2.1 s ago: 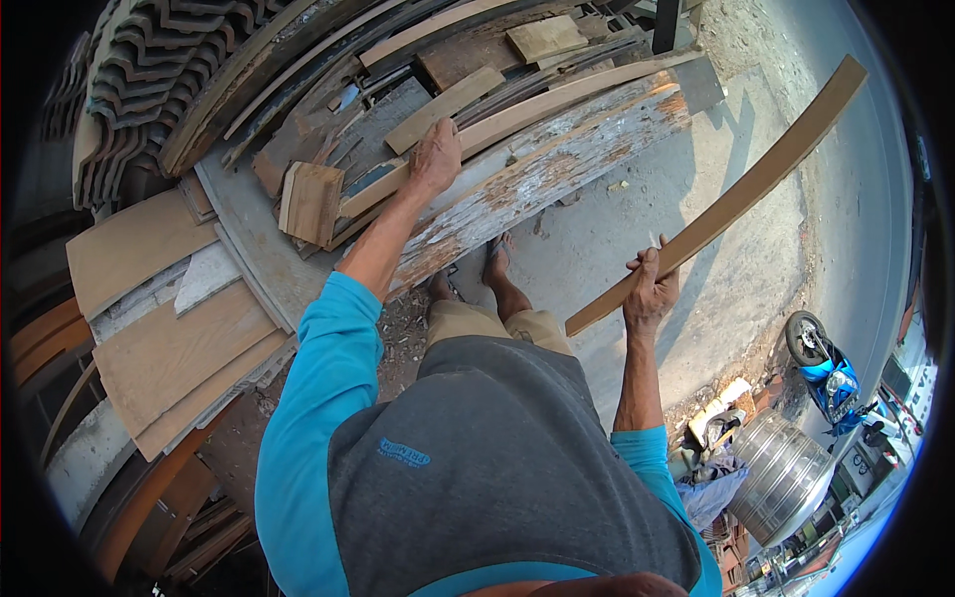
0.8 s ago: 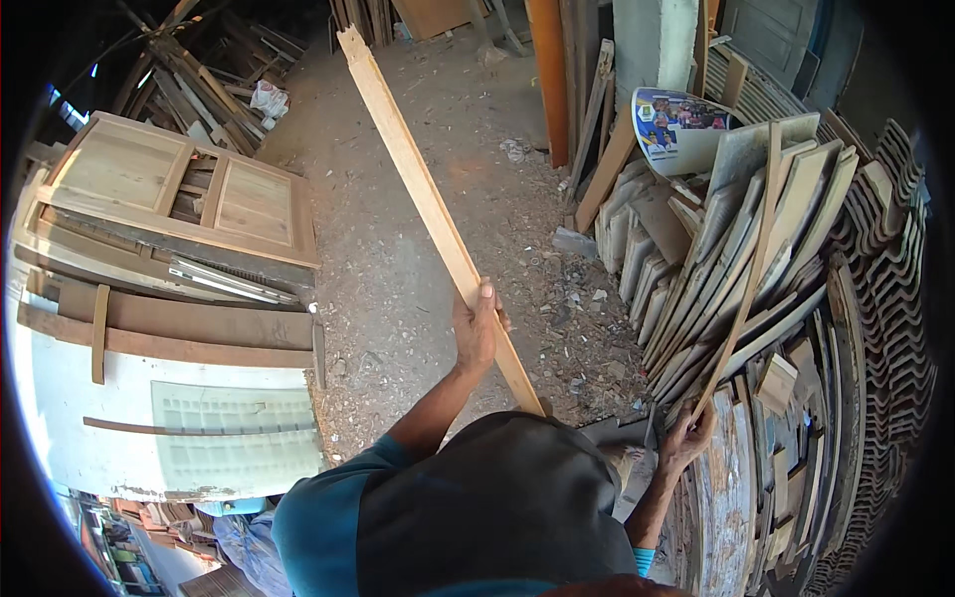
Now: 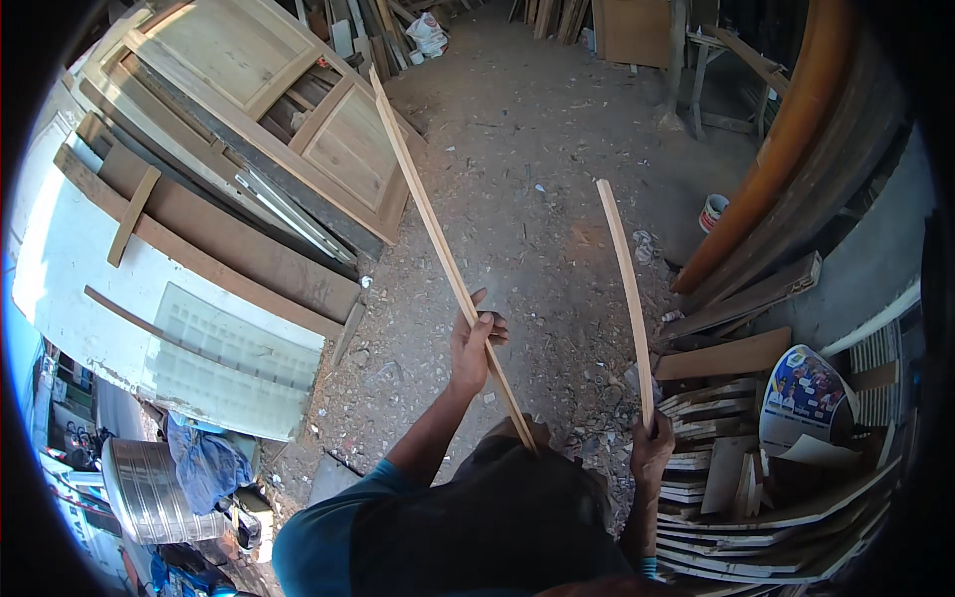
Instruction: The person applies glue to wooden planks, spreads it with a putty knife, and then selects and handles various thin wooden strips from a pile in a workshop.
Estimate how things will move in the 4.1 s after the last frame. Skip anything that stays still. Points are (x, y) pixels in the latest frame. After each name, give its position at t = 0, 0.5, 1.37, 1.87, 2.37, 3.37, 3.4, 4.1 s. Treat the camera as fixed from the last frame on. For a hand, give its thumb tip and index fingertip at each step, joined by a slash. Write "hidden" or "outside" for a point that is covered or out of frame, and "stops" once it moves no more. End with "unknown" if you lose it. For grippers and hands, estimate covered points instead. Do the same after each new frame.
long thin wooden strip with square ends: (639, 336) (545, 228) (637, 128) (689, 90) (753, 75) (801, 114) (801, 115) (740, 153)
thin wooden strip with a jagged broken end: (448, 261) (435, 200) (553, 78) (576, 40) (699, 59) (772, 96) stops
left hand: (487, 315)/(482, 294) (450, 205)/(453, 203) (556, 77)/(555, 83) (592, 60)/(588, 62) (663, 66)/(663, 62) (761, 86)/(769, 98) (756, 93)/(763, 106) (679, 126)/(670, 134)
right hand: (637, 421)/(650, 415) (576, 276)/(588, 269) (634, 147)/(635, 158) (668, 103)/(669, 114) (728, 79)/(726, 90) (789, 111)/(793, 117) (788, 113)/(791, 119) (742, 156)/(744, 165)

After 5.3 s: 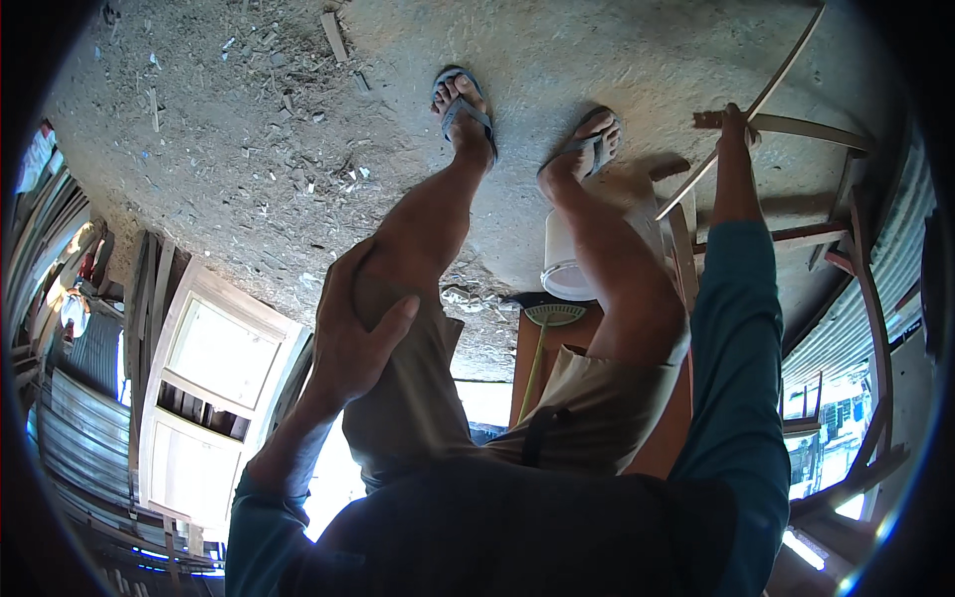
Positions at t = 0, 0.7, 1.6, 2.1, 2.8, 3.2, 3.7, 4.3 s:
long thin wooden strip with square ends: (746, 118) (751, 275) hidden hidden hidden hidden hidden hidden
left hand: (405, 304)/(368, 243) (514, 348)/(508, 296) unknown
right hand: (728, 96)/(740, 118) (627, 462)/(656, 450) outside unknown

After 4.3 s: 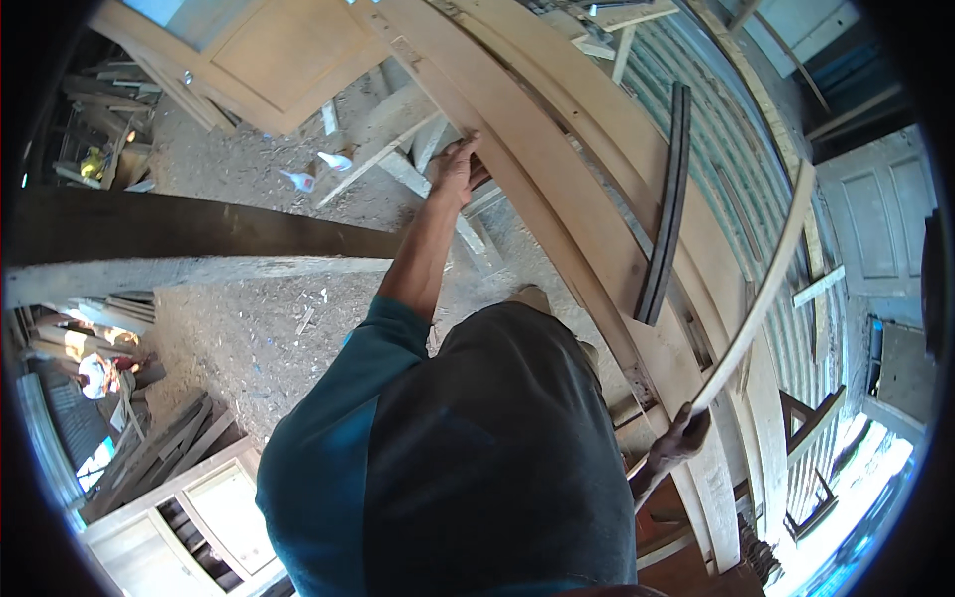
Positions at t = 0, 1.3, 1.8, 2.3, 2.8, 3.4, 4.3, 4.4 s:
long thin wooden strip with square ends: (731, 361) (692, 384) (644, 442) (622, 446) (626, 444) (643, 445) (705, 442) (711, 437)
thin wooden strip with a jagged broken end: (500, 167) (481, 186) (478, 167) (480, 179) (478, 174) (463, 171) stops
left hand: (475, 135)/(475, 138) (449, 119)/(454, 121) (442, 100)/(449, 105) (443, 107)/(449, 110) (449, 111)/(455, 120) (451, 110)/(458, 115) (445, 139)/(461, 138) (443, 139)/(460, 139)
right hand: (688, 404)/(697, 404) (657, 456)/(681, 455) (642, 482)/(663, 483) (626, 480)/(649, 479) (634, 472)/(649, 471) (646, 460)/(661, 460) (690, 467)/(707, 465) (692, 460)/(708, 457)

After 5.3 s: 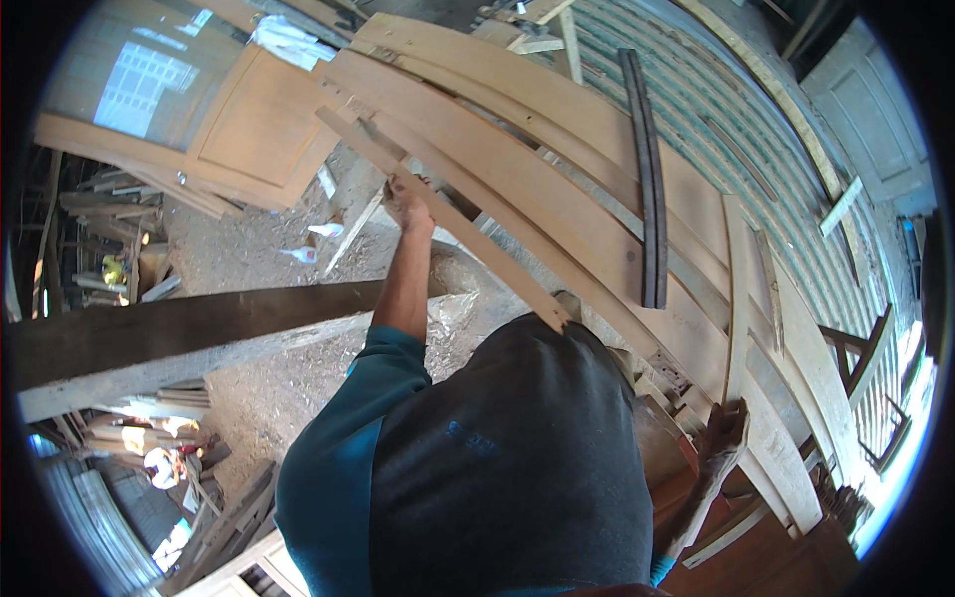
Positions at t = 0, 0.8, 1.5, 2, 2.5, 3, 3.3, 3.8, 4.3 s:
long thin wooden strip with square ends: (734, 381) (746, 355) (742, 359) (743, 354) (749, 355) (754, 351) (751, 342) stops
thin wooden strip with a jagged broken end: (445, 216) (439, 217) (446, 216) (454, 193) (458, 182) (465, 183) (486, 189) (489, 178) (472, 178)
left hand: (392, 172)/(398, 171) (386, 180)/(402, 180) (395, 175)/(409, 177) (399, 149)/(417, 151) (413, 142)/(418, 145) (417, 142)/(421, 142) (420, 136)/(423, 136) (428, 133)/(429, 133) (439, 138)/(446, 148)
right hand: (718, 410)/(737, 398) (726, 394)/(740, 387) (716, 399)/(736, 390) (726, 388)/(740, 376) (740, 380)/(755, 367) (740, 376)/(752, 367) (739, 354)/(758, 345) (559, 273)/(556, 269) (556, 251)/(537, 244)

